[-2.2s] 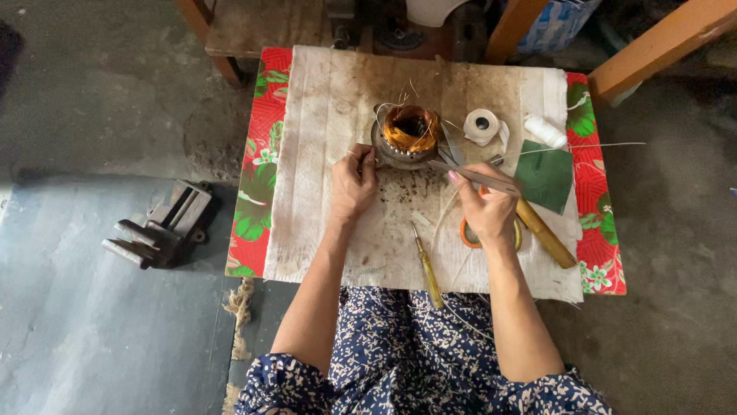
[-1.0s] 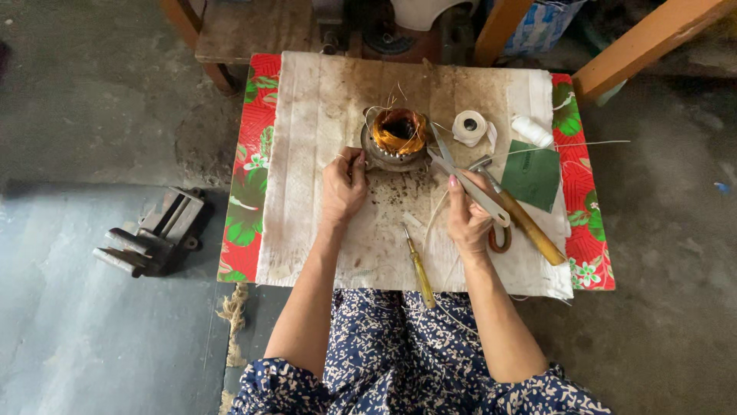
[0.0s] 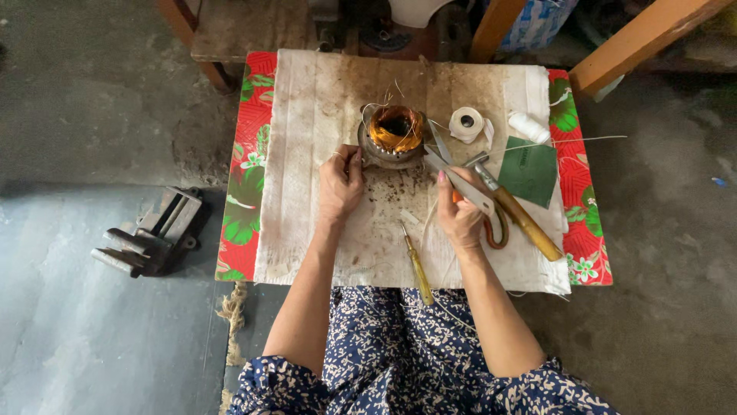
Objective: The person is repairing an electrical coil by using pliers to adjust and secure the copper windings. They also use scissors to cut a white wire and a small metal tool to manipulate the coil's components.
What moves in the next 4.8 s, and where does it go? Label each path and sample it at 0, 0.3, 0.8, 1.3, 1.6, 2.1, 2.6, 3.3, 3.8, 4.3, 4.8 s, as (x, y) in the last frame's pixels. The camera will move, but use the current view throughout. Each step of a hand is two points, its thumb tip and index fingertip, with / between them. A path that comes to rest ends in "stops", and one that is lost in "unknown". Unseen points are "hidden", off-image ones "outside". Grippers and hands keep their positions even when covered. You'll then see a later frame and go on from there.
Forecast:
flat metal blade tool: (459, 184) (456, 187) (456, 189) (450, 183) (466, 183) (464, 186) (469, 177) (459, 169) (462, 168) (461, 173) (469, 172)

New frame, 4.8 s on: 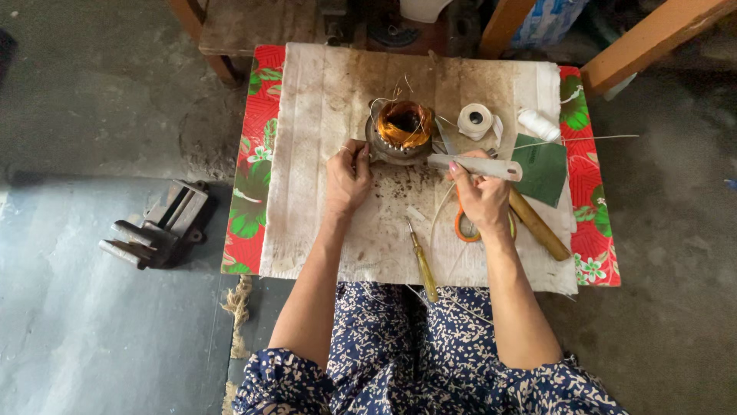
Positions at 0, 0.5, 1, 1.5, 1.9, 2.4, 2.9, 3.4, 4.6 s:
flat metal blade tool: (474, 166) (474, 169) (468, 186) (511, 182) (506, 182) (492, 180) (461, 175) (469, 173) (460, 178)
left hand: (364, 149)/(368, 151) (364, 140)/(366, 146) (366, 136)/(370, 144) (355, 113)/(354, 125) (370, 101)/(369, 116) (351, 129)/(355, 136) (364, 133)/(360, 139) (360, 134)/(359, 139) (361, 133)/(357, 145)
right hand: (453, 162)/(456, 163) (469, 164)/(474, 159) (460, 175)/(461, 166) (490, 169)/(495, 162) (487, 170)/(490, 165) (473, 168)/(477, 156) (445, 162)/(443, 153) (448, 162)/(449, 153) (446, 168)/(447, 157)

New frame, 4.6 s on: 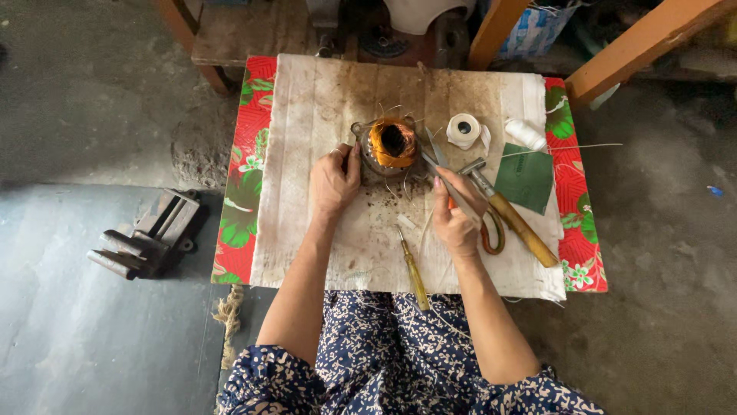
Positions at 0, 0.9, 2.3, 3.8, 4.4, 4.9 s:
flat metal blade tool: (454, 191) (449, 188) (459, 189) (450, 197) (446, 180) (452, 170)
right hand: (440, 181)/(441, 171) (437, 175)/(436, 166) (439, 176)/(439, 169) (429, 190)/(432, 178) (414, 183)/(413, 177) (431, 176)/(432, 173)

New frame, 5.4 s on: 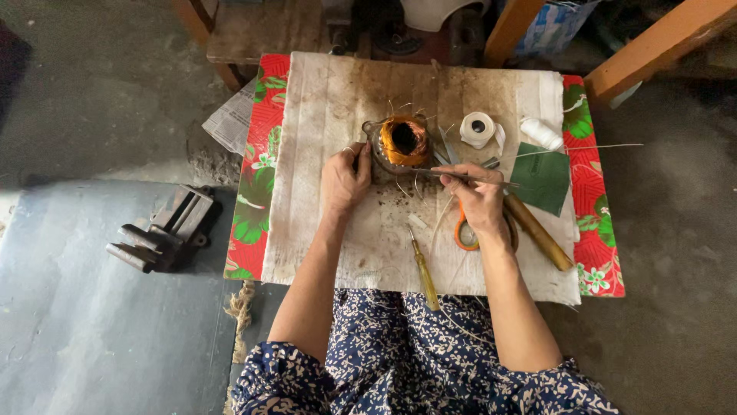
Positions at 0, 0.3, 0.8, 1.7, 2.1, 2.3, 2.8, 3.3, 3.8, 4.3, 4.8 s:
flat metal blade tool: (463, 176) (458, 201) (438, 219) (449, 218) (432, 223) (428, 220) (444, 218) (441, 219) (437, 222) (443, 222) (425, 226)
right hand: (444, 178)/(442, 169) (433, 191)/(425, 182) (414, 200)/(409, 188) (433, 195)/(428, 184) (409, 199)/(405, 188) (410, 203)/(406, 189) (421, 197)/(416, 185) (418, 198)/(414, 186) (419, 200)/(416, 188) (427, 197)/(421, 186) (410, 206)/(400, 189)

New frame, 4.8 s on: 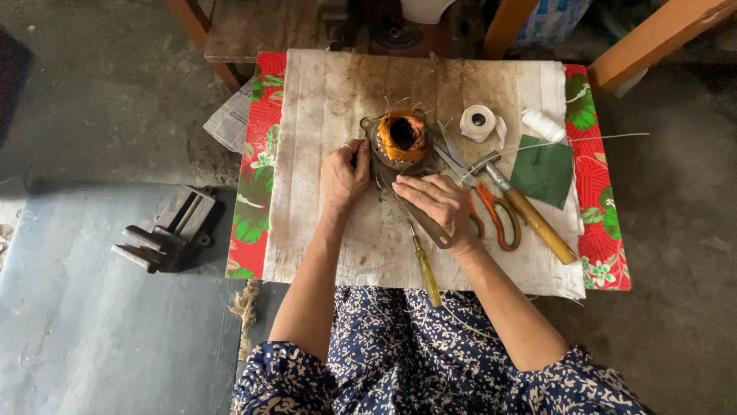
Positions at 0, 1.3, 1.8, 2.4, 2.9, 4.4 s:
flat metal blade tool: (425, 221) (440, 216) (482, 191) (501, 173) (487, 184) (462, 166)
left hand: (365, 141)/(366, 144) (365, 141)/(365, 146) (350, 136)/(354, 130) (349, 135)/(344, 124) (351, 134)/(347, 127) (359, 135)/(354, 137)
right hand: (409, 202)/(398, 185) (430, 193)/(419, 183) (471, 180)/(461, 176) (488, 168)/(507, 153) (473, 200)/(509, 169) (433, 180)/(404, 174)

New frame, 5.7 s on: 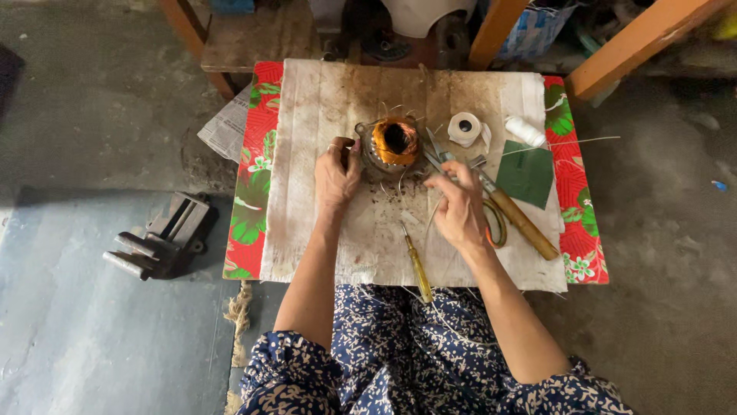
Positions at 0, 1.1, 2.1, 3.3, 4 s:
left hand: (357, 143)/(351, 144) (397, 190)/(360, 145) (383, 206)/(381, 200) (411, 206)/(415, 180) (353, 166)/(344, 163)
right hand: (450, 201)/(430, 178) (425, 201)/(418, 178) (424, 194)/(425, 188) (416, 193)/(423, 189) (424, 188)/(433, 196)

